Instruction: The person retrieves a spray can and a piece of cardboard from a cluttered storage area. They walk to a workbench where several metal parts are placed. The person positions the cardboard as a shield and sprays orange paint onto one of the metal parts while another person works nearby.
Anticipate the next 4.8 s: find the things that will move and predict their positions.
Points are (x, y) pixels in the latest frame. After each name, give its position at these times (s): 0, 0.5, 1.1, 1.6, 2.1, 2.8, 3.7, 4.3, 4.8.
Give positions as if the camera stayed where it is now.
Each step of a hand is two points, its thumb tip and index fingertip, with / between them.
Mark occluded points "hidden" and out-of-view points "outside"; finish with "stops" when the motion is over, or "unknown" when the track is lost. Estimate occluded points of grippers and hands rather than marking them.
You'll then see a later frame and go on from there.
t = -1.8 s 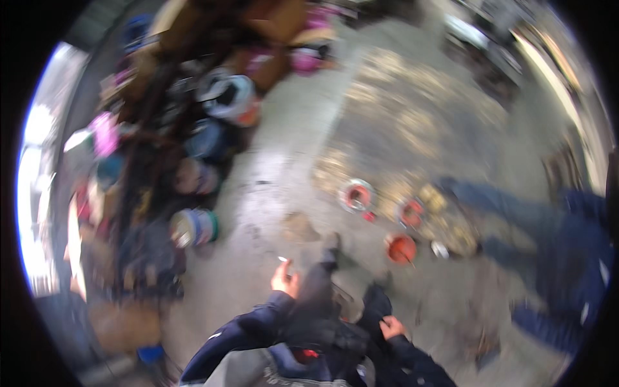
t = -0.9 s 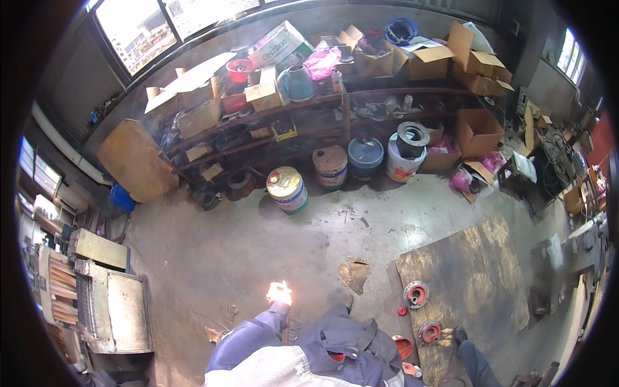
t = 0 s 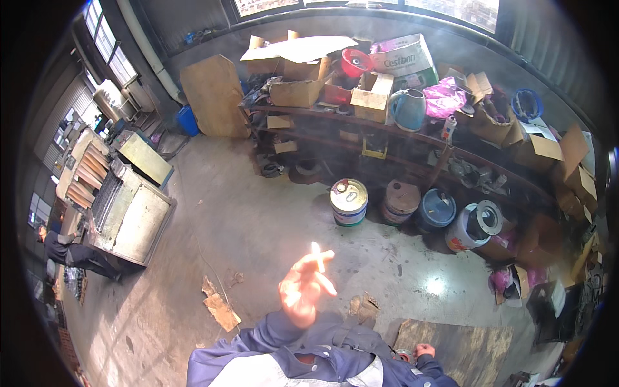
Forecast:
white spray paint can: (449, 128) (449, 128) (449, 128) (449, 128) (449, 128) (484, 138) (417, 180) (392, 167) (366, 137)
left hand: (315, 282)/(315, 252) (217, 306)/(236, 293) (261, 190)/(284, 163) (295, 208)/(302, 203) (359, 170)/(360, 169) (370, 146)/(376, 145) (399, 188)/(413, 171) (369, 171)/(391, 174) (345, 137)/(366, 146)
right hand: (418, 346)/(416, 347) (400, 318)/(400, 318) (397, 285)/(397, 285) (400, 220)/(403, 219) (442, 131)/(461, 126) (469, 143)/(489, 136) (405, 176)/(437, 179) (386, 166)/(421, 163) (361, 135)/(395, 134)

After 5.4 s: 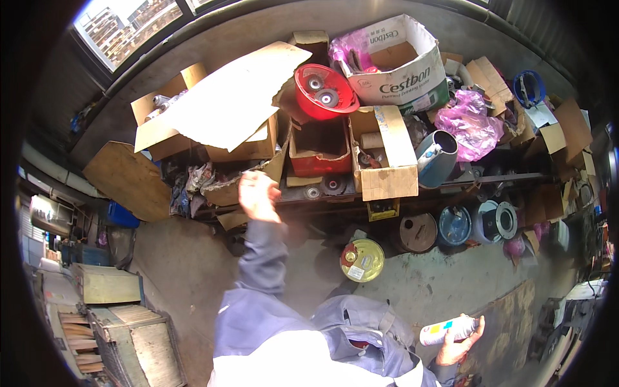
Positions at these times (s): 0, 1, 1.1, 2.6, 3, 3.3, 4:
white spray paint can: (449, 331) (434, 362) (434, 365) outside outside outside hidden
large torn cardboard sheet: (234, 97) (283, 53) (298, 42) (527, 339) (516, 364) outside outside
left hand: (264, 175)/(259, 172) (296, 128)/(297, 126) (308, 131)/(309, 129) (524, 340)/(528, 337) (514, 365)/(516, 362) outside outside
right hand: (448, 330)/(483, 316) (430, 360)/(457, 357) (430, 365)/(457, 362) outside outside outside unknown

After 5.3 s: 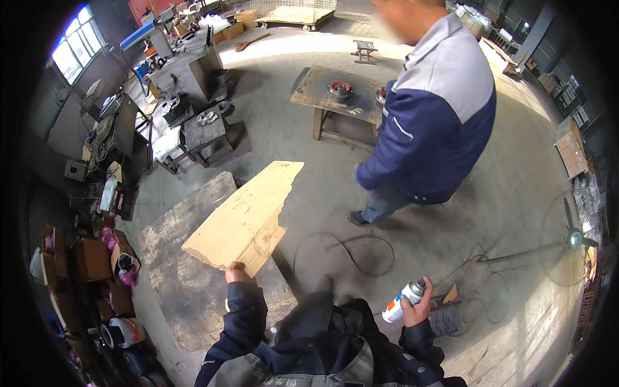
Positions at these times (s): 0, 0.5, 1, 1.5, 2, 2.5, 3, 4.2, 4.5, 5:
white spray paint can: (403, 302) (387, 189) (362, 126) (345, 90) (369, 92) (375, 101) stops
large torn cardboard sheet: (244, 220) (261, 146) (265, 120) (272, 86) (286, 77) (309, 73) (316, 74) (345, 58) (350, 63) (355, 79)
left hand: (240, 262)/(240, 254) (256, 191)/(257, 188) (258, 156)/(256, 157) (259, 112)/(256, 113) (268, 94)/(270, 95) (284, 83)/(287, 85) (279, 77)/(279, 76) (326, 61)/(330, 63) (337, 56)/(347, 50) (303, 87)/(309, 89)
right hand: (403, 298)/(424, 277) (384, 203)/(395, 179) (361, 147)/(370, 129) (347, 107)/(365, 100) (368, 104)/(381, 100) (373, 112)/(383, 112) (379, 122)/(391, 121) (359, 54)/(365, 45) (368, 64)/(375, 64) (374, 90)/(380, 94)

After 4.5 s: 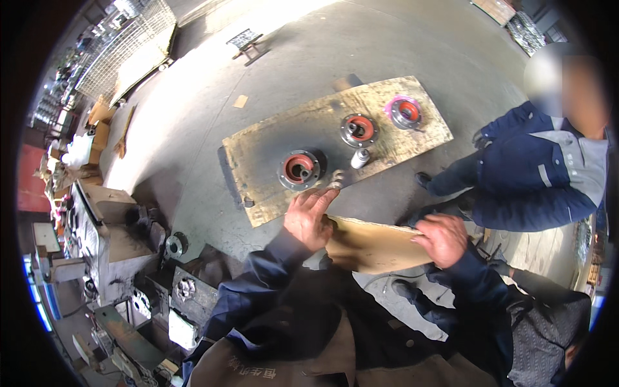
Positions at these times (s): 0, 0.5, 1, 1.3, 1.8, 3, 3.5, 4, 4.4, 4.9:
large torn cardboard sheet: (375, 245) (380, 238) (336, 224) (327, 223) (311, 219) (291, 167) (278, 179) (237, 195) (236, 187) (238, 184)
left hand: (327, 222)/(333, 195) (289, 256)/(292, 243) (284, 241)/(285, 227) (282, 238)/(282, 224) (291, 245)/(290, 231) (297, 186)/(290, 164) (276, 183)/(260, 156) (250, 235)/(260, 236) (246, 218)/(250, 219) (244, 214)/(246, 214)
right hand: (415, 239)/(426, 233) (432, 260)/(439, 258) (391, 264)/(396, 262) (380, 259)/(386, 257) (372, 245)/(374, 243) (344, 185)/(353, 182) (325, 190)/(331, 182) (281, 202)/(284, 197) (275, 199)/(279, 195) (312, 220)/(314, 215)

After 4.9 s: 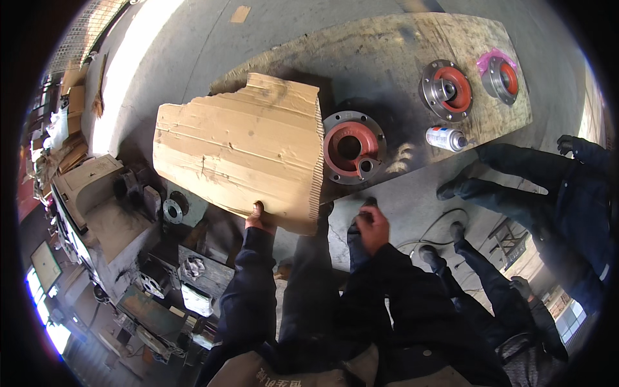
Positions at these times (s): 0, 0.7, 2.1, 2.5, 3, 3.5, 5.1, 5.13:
large torn cardboard sheet: (242, 152) (240, 148) (290, 386) outside outside outside (222, 279) (230, 279)
left hand: (257, 202)/(259, 195) (253, 196)/(256, 189) (300, 381)/(303, 376) outside outside/(328, 384) outside (250, 305)/(261, 276) (252, 302)/(262, 274)
right hand: (359, 216)/(362, 207) (414, 220)/(416, 213) (321, 364)/(337, 344) outside outside outside (356, 348)/(364, 345) (356, 346)/(367, 347)

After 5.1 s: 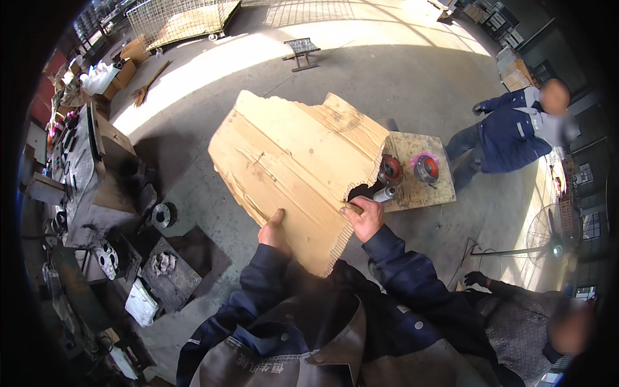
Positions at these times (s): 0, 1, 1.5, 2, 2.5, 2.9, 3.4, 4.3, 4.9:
large torn cardboard sheet: (297, 171) (281, 171) (297, 175) (302, 177) (302, 184) (307, 196) (301, 191) (294, 183) (285, 182)
small cardboard scrap: (354, 207) (355, 246) stops
left hand: (281, 210)/(285, 208) (265, 216)/(269, 209) (272, 215)/(276, 210) (274, 212)/(277, 208) (288, 225)/(290, 216) (291, 231)/(287, 219) (294, 233)/(289, 217) (279, 236)/(271, 217) (273, 233)/(266, 215)
right hand: (345, 208)/(350, 207) (352, 218)/(354, 215) (340, 209)/(349, 211) (343, 215)/(349, 220) (347, 219)/(352, 226) (350, 223)/(356, 224) (364, 212)/(367, 217) (349, 208)/(345, 210) (349, 218)/(351, 213)

